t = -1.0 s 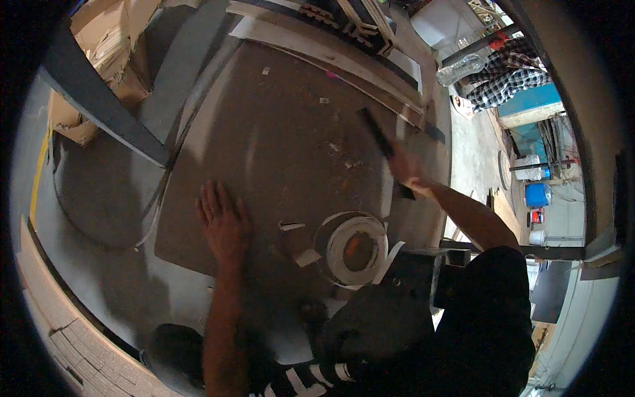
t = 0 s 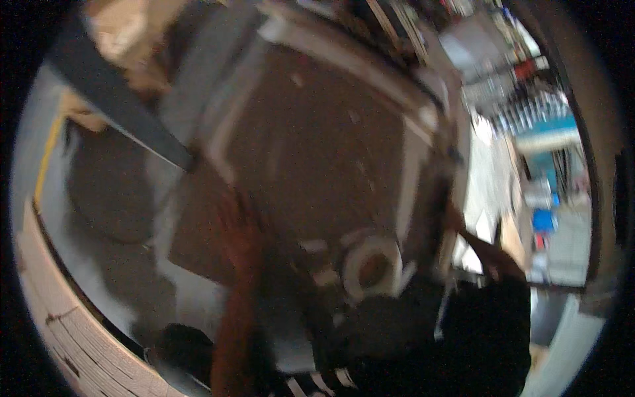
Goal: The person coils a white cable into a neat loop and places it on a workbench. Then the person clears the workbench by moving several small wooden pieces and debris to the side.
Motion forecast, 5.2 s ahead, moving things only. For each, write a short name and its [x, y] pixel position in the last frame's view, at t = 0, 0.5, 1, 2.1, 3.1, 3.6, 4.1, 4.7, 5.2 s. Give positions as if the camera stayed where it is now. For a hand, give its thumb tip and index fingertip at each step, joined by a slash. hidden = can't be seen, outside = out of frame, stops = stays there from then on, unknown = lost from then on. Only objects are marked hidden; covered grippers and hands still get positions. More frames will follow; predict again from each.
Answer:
wooden strip with black face: [443, 226] [327, 140] [321, 224] [303, 244] [342, 232] [317, 187] [293, 216] [280, 196] [299, 151]
curled scrap of edge banding: [319, 263] [319, 263] [319, 263] [275, 224] [272, 147] [272, 147] [272, 147] [269, 149] [268, 111]
small wood chips and debris: [363, 176] [312, 145] [271, 120] [271, 120] [271, 120] [271, 120] [271, 120] [271, 120] [280, 118]
left hand: [259, 216]/[242, 197] [262, 224]/[241, 205] [214, 227]/[198, 215] [188, 215]/[167, 208] [195, 219]/[176, 215] stops
right hand: [436, 223]/[438, 210] [315, 140]/[321, 112] [348, 210]/[333, 203] [314, 250]/[295, 244] [358, 212]/[347, 210] [328, 167]/[318, 166] [313, 207]/[301, 197] [303, 192]/[289, 175] [326, 153]/[319, 140]

